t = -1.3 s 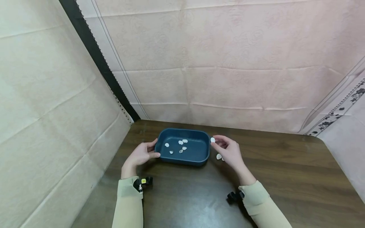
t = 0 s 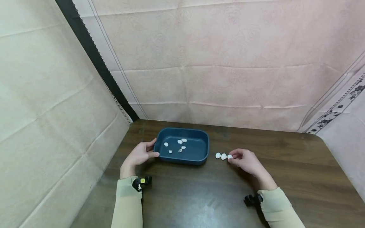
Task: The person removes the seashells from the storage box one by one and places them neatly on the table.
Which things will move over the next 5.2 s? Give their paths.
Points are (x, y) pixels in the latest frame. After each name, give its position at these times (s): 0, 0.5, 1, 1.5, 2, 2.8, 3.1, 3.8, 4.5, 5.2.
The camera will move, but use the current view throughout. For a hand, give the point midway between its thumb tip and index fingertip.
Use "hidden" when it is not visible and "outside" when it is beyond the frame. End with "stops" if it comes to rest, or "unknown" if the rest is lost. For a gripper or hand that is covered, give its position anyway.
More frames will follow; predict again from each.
right hand: (228, 158) (228, 159) (228, 159) (227, 159) (227, 160) (228, 159) (228, 159) (225, 152) (197, 141) (176, 143)

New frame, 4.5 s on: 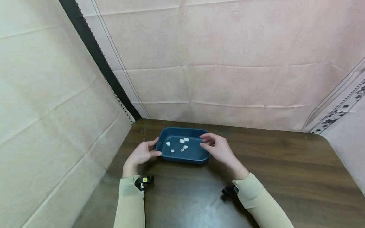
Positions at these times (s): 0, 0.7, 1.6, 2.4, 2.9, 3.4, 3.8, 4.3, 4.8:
white seashell: (168, 144) (168, 144) (168, 144) (168, 143) (169, 143) (169, 142) (170, 142) (169, 140) (173, 136)
right hand: (200, 141) (178, 143) (167, 143) (165, 143) (166, 143) (166, 142) (167, 142) (167, 140) (171, 136)

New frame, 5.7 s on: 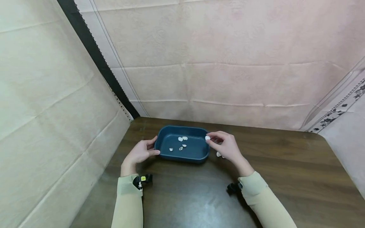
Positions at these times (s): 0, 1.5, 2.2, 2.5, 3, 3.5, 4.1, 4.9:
white seashell: (208, 137) (238, 157) stops
right hand: (205, 139) (235, 158) (234, 158) (234, 158) (235, 158) (235, 158) (236, 158) (228, 153)

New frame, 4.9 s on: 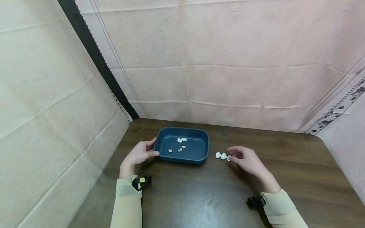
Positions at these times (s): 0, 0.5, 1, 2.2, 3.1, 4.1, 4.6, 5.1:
right hand: (227, 154) (208, 146) (186, 144) (177, 141) stops

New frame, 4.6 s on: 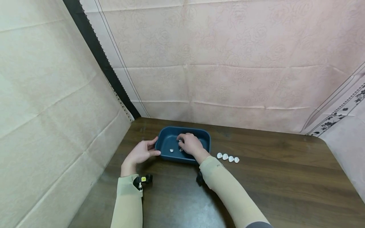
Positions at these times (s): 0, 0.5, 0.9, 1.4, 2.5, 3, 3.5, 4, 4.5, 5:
white seashell: (180, 141) (181, 141) (179, 140) (183, 135) (234, 148) (246, 156) (243, 161) stops
right hand: (177, 141) (177, 142) (177, 140) (181, 135) (232, 147) (243, 156) (242, 161) stops

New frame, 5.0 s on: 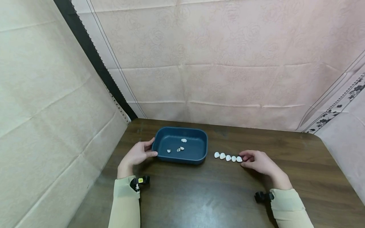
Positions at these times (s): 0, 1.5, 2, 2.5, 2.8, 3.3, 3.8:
right hand: (238, 160) (207, 146) (189, 143) (182, 140) stops

